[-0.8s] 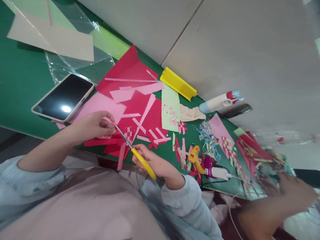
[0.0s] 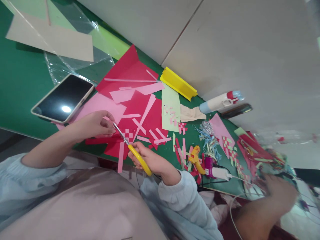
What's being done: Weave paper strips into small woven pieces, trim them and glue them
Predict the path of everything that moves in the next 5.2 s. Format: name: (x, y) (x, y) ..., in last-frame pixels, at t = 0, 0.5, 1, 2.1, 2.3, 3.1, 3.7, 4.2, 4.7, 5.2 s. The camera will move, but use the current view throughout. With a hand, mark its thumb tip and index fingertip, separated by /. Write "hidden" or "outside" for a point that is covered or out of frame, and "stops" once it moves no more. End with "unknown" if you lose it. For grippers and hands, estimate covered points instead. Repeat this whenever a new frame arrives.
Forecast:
yellow and red handled scissors: (132, 149) (154, 137) (162, 145) (161, 156) (162, 156) (161, 154) (156, 158) (148, 160) (141, 159) (139, 164)
red and pink woven paper piece: (127, 134) (126, 135) (126, 135) (126, 133) (125, 132) (117, 145) (105, 116) (106, 122) (107, 121) (101, 130)
short pink paper strip: (109, 120) (107, 108) (109, 109) hidden hidden hidden hidden hidden hidden hidden
left hand: (116, 132)/(113, 123) (104, 114)/(108, 110) (110, 111)/(114, 105) (124, 135)/(131, 122) (125, 134)/(128, 123) (115, 148)/(117, 156) (114, 119)/(102, 113) (101, 119)/(95, 117) (104, 118)/(99, 111) (95, 124)/(98, 114)
right hand: (126, 155)/(128, 149) (148, 143)/(152, 138) (158, 148)/(159, 144) (158, 157)/(159, 155) (158, 157)/(159, 155) (159, 153)/(159, 157) (153, 158)/(152, 158) (146, 160)/(144, 159) (139, 161)/(139, 158) (134, 168)/(136, 166)

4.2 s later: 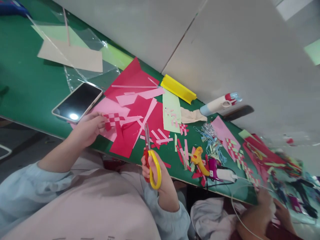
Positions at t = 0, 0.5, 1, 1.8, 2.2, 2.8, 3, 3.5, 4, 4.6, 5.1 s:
yellow and red handled scissors: (150, 155) (144, 156) (142, 159) (139, 167) (129, 173) (109, 134) (103, 133) stops
red and pink woven paper piece: (113, 121) (114, 120) (108, 129) (105, 129) (99, 132) (96, 131) (95, 135) (96, 136) stops
left hand: (108, 119)/(104, 117) (110, 119)/(106, 113) (103, 123)/(105, 115) (99, 149)/(103, 160) (86, 156)/(88, 166) (89, 148)/(95, 157) (90, 148)/(94, 158) (91, 151)/(94, 159) (92, 155)/(95, 159) (95, 151)/(96, 155) (96, 155)/(94, 158)
right hand: (148, 155)/(147, 156) (142, 156)/(142, 155) (138, 162)/(139, 162) (133, 174)/(137, 170) (124, 180)/(127, 173) (102, 141)/(110, 133) (94, 138)/(104, 129) (98, 136)/(104, 130) stops

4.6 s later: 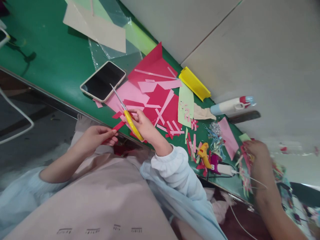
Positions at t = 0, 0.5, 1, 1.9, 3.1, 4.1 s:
yellow and red handled scissors: (127, 115) (126, 117) (125, 118) (144, 149) (128, 149) (127, 148)
red and pink woven paper piece: (123, 118) (122, 119) (122, 120) (120, 120) (117, 126) (119, 126)
left hand: (121, 132)/(117, 135) (120, 136)/(115, 138) (123, 132)/(118, 135) (109, 135)/(106, 138) (104, 138)/(102, 140) (102, 136)/(101, 137)

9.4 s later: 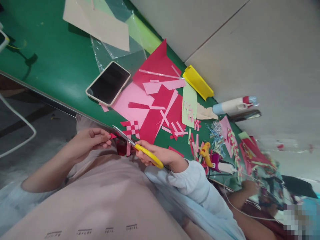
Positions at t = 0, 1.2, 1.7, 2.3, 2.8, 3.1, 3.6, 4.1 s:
yellow and red handled scissors: (139, 148) (166, 152) (173, 136) (163, 140) (165, 134) (164, 134) (162, 134) (166, 134)
red and pink woven paper piece: (132, 129) (136, 130) (145, 123) (143, 124) (138, 125) (136, 124) (137, 132) (138, 141)
left hand: (114, 138)/(109, 139) (135, 132)/(131, 126) (144, 124)/(137, 118) (139, 122)/(131, 117) (139, 129)/(129, 121) (136, 129)/(129, 121) (140, 132)/(130, 130) (143, 142)/(135, 143)
right hand: (135, 155)/(137, 150) (164, 159)/(158, 148) (164, 141)/(167, 134) (159, 141)/(157, 146) (156, 140)/(161, 134) (155, 139)/(160, 133) (154, 145)/(157, 131) (160, 146)/(159, 129)

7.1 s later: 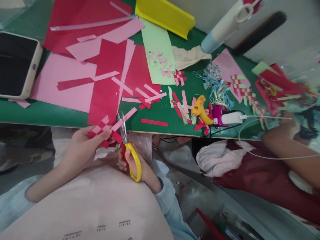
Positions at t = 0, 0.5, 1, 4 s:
yellow and red handled scissors: hidden hidden (127, 147) (135, 140)
red and pink woven paper piece: (102, 129) (102, 129) (103, 128) (94, 113)
left hand: (112, 130)/(109, 132) (112, 130)/(110, 132) (112, 131)/(110, 133) (105, 116)/(95, 116)

